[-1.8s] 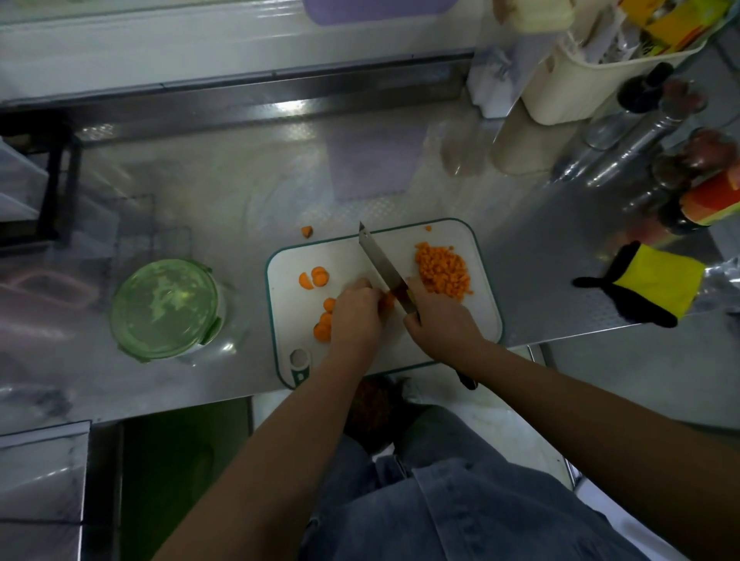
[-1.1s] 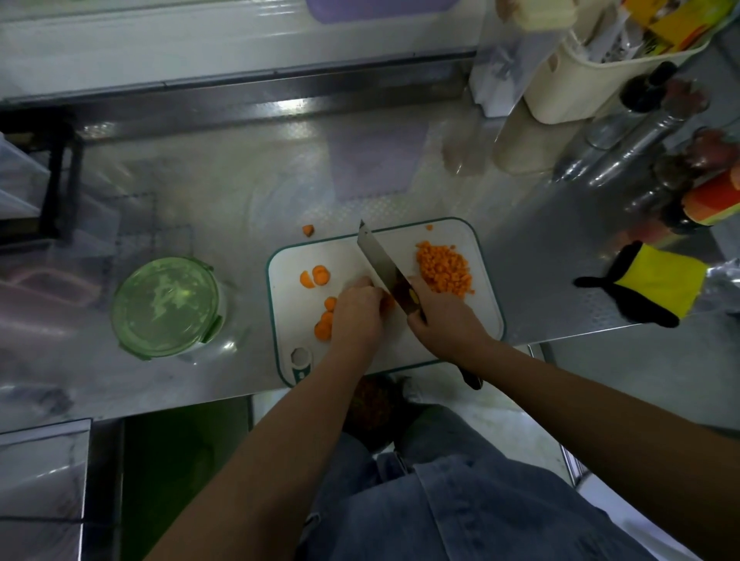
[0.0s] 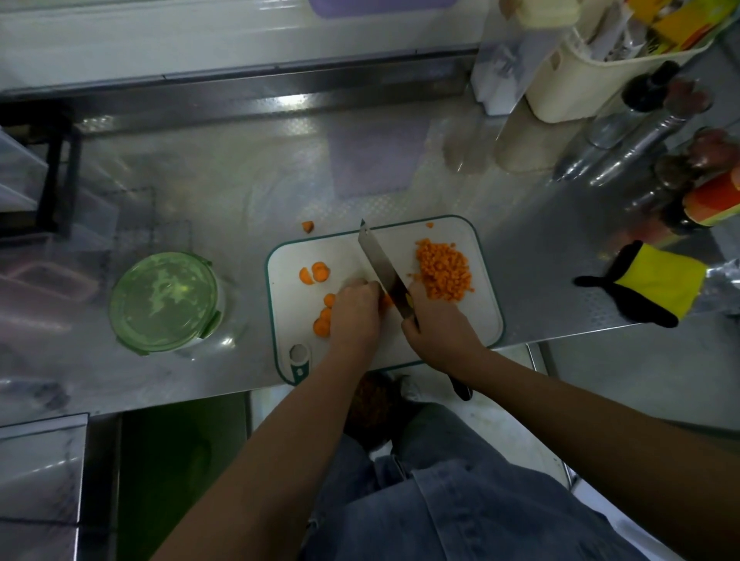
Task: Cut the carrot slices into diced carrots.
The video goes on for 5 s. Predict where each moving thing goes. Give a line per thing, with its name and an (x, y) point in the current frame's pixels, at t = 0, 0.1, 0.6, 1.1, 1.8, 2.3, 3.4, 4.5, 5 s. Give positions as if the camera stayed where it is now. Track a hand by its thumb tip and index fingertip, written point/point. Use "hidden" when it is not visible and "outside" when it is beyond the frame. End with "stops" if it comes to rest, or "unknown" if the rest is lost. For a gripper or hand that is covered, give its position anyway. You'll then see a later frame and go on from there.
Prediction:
cleaver with black handle: (387, 275) (386, 276) (384, 263) (376, 269) (377, 271) (372, 267) (368, 266) (396, 276) (411, 273)
left hand: (369, 297)/(375, 301) (369, 297)/(375, 304) (373, 301)/(377, 307) (369, 300)/(375, 307) (367, 298)/(373, 302) (373, 303)/(374, 304) (372, 299)/(372, 306) (358, 317)/(362, 304) (372, 314)/(371, 313)
right hand: (406, 311)/(407, 293) (403, 312)/(404, 295) (401, 303)/(404, 282) (394, 305)/(397, 292) (398, 307)/(397, 287) (394, 306)/(393, 288) (390, 305)/(392, 282) (409, 314)/(407, 304) (420, 306)/(424, 305)

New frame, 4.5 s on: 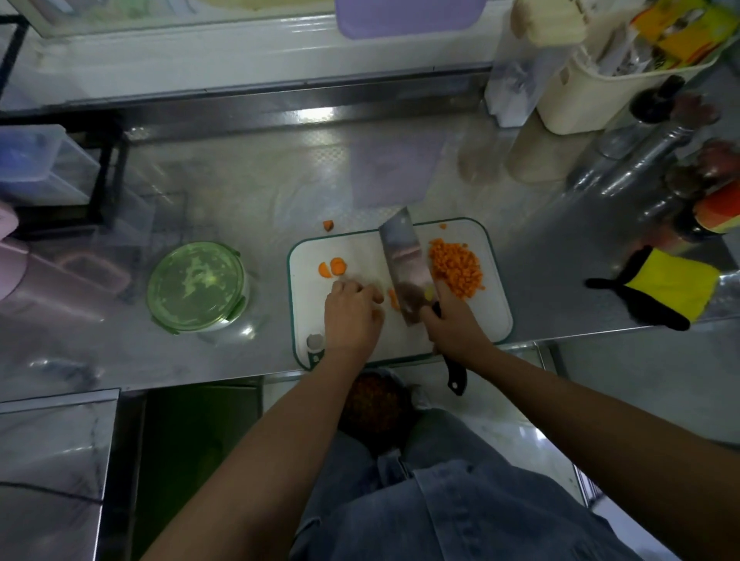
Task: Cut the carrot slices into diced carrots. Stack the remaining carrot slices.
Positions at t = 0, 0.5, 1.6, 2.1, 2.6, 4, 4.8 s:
cleaver with black handle: (409, 270) (424, 267) (382, 278) (396, 275) (382, 293) (406, 271) (403, 268)
bunch of carrot strips: (393, 300) (393, 300) (393, 300) (412, 275) (408, 283) (426, 272) (422, 270)
stack of round carrot slices: (335, 313) (335, 313) hidden hidden (368, 316) (363, 316) (340, 295)
left hand: (373, 309)/(377, 297) (385, 307)/(385, 306) (368, 297)/(363, 304) (375, 298)/(367, 307) (360, 306)/(358, 306) (335, 308)/(326, 301) (348, 300)/(332, 292)
right hand: (421, 305)/(419, 297) (432, 299)/(435, 298) (401, 312)/(397, 286) (411, 307)/(413, 279) (397, 323)/(402, 298) (413, 308)/(424, 290) (413, 307)/(420, 292)

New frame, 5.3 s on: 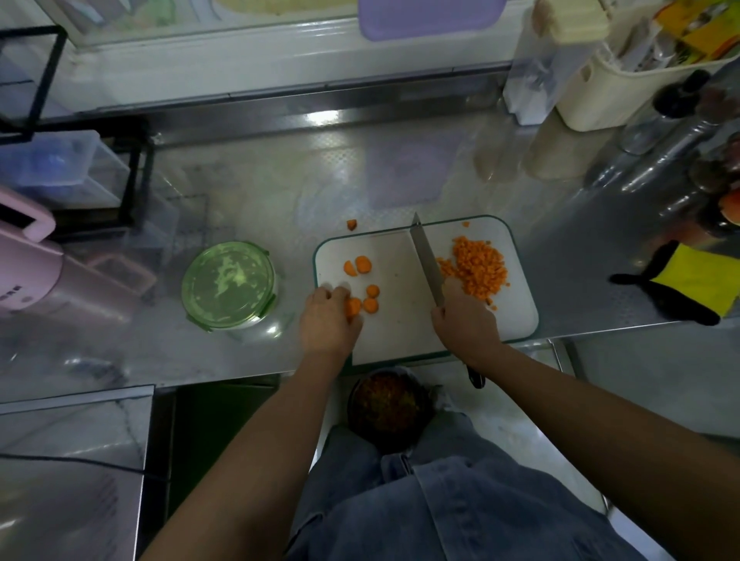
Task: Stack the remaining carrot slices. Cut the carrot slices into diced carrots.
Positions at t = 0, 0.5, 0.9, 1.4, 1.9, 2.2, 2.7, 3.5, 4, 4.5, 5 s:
cleaver with black handle: (428, 266) (428, 266) (433, 266) (432, 262) (433, 263) (432, 263) (419, 260) (417, 264) (421, 266) (419, 272) (416, 278)
stack of round carrot slices: (353, 307) (344, 299) (405, 308) stops
small round carrot slice: (370, 305) (370, 305) (371, 305) (372, 305) (385, 303) (393, 302) hidden hidden hidden hidden hidden
left hand: (359, 313)/(345, 289) (351, 300)/(337, 296) (405, 305)/(402, 291) (373, 312)/(362, 296) (405, 310)/(392, 303) (392, 305)/(381, 300) (370, 284)/(348, 273) (375, 287)/(367, 278) (412, 312)/(399, 305) (408, 315)/(400, 296) (405, 302)/(390, 295)
right hand: (438, 304)/(445, 288) (439, 305)/(446, 287) (443, 305)/(452, 291) (443, 302)/(449, 287) (443, 301)/(451, 286) (443, 301)/(450, 284) (430, 290)/(433, 283) (427, 294)/(431, 286) (436, 300)/(436, 284) (438, 305)/(441, 289) (433, 312)/(438, 306)

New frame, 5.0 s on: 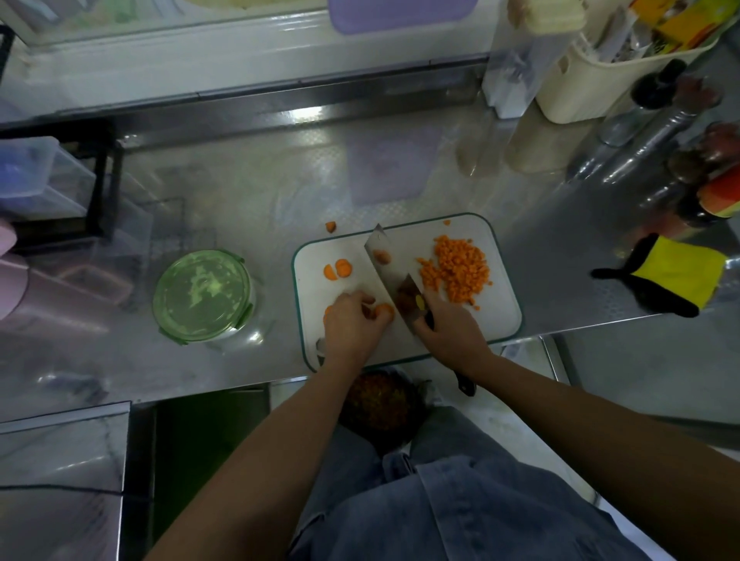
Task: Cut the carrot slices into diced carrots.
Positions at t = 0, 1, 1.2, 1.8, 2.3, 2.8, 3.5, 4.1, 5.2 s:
cleaver with black handle: (397, 281) (384, 287) (382, 284) (387, 292) (377, 283) (384, 286) (393, 278) (383, 292) (393, 283)
left hand: (387, 306)/(372, 299) (381, 304)/(383, 314) (381, 304)/(382, 311) (384, 303)/(380, 313) (386, 304)/(380, 314) (384, 303)/(379, 311) (384, 306)/(379, 316) stops
right hand: (415, 316)/(420, 308) (405, 323)/(406, 300) (404, 320)/(405, 302) (406, 327)/(409, 313) (394, 321)/(399, 304) (403, 323)/(406, 305) (409, 319)/(413, 300) (404, 330)/(405, 306) (406, 322)/(410, 294)

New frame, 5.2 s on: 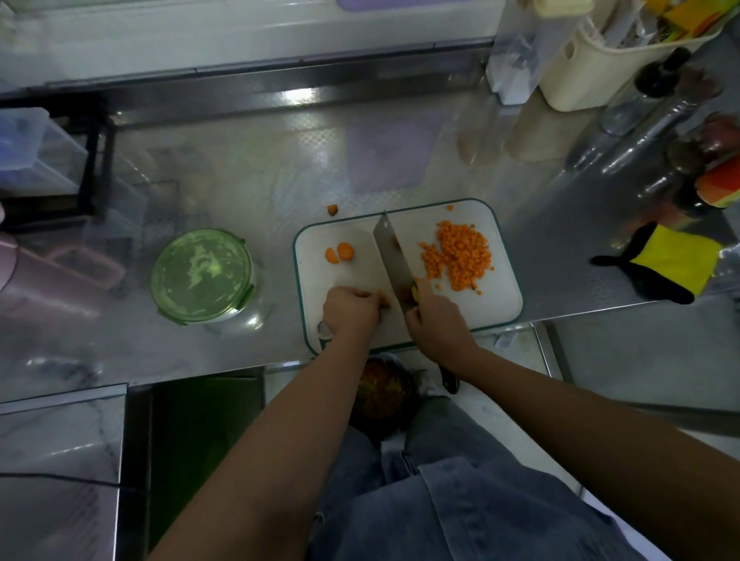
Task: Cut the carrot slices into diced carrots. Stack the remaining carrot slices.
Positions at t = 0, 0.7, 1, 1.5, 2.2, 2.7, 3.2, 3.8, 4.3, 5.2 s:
cleaver with black handle: (397, 266) (379, 272) (374, 270) (415, 236) (441, 243) (435, 241) (422, 245) (412, 260) (400, 262) (397, 262)
stack of round carrot slices: (383, 301) (380, 302) (380, 300) (380, 298) (405, 284) (396, 289) (405, 288) (389, 289) stops
left hand: (382, 289)/(381, 303) (378, 288)/(377, 297) (376, 291)/(376, 299) (376, 289)/(376, 305) (393, 288)/(404, 272) (398, 298)/(399, 254) (400, 291)/(395, 287) (397, 293)/(382, 273) (387, 286)/(382, 286) (385, 282)/(383, 285)
right hand: (409, 306)/(413, 278) (399, 311)/(399, 292) (392, 312)/(395, 289) (424, 274)/(428, 258) (454, 280)/(452, 268) (447, 274)/(450, 272) (435, 279)/(436, 275) (430, 296)/(431, 270) (418, 299)/(419, 285) (418, 300)/(419, 286)

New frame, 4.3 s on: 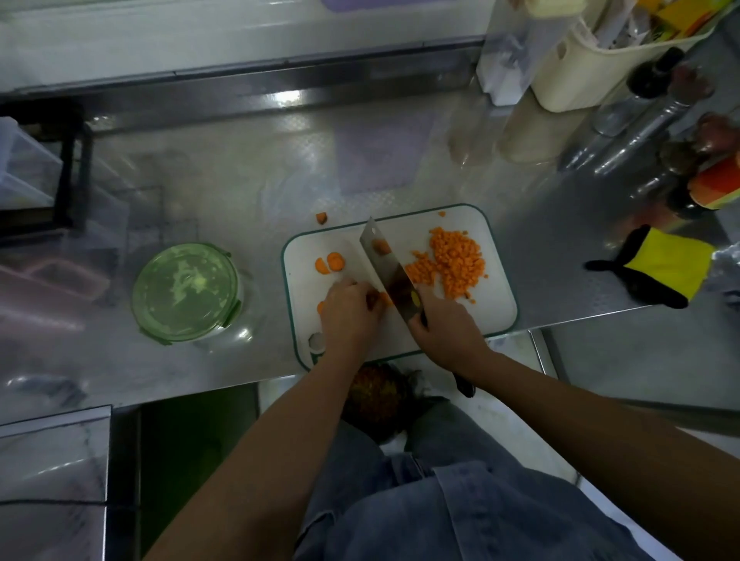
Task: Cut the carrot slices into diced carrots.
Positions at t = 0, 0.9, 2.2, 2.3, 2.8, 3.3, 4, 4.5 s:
cleaver with black handle: (392, 273) (389, 273) (376, 273) stops
left hand: (379, 297)/(374, 297) (377, 293)/(375, 296) (375, 296)/(380, 298) (374, 294)/(379, 298) (371, 297)/(371, 295) (374, 294)/(371, 298) (373, 297)/(372, 300) (367, 312)/(364, 306)
right hand: (411, 311)/(412, 296) (411, 312)/(411, 297) (397, 315)/(399, 298) (398, 313)/(399, 292) (402, 313)/(404, 294) (396, 316)/(397, 289) (395, 314)/(393, 283) (396, 310)/(396, 288)

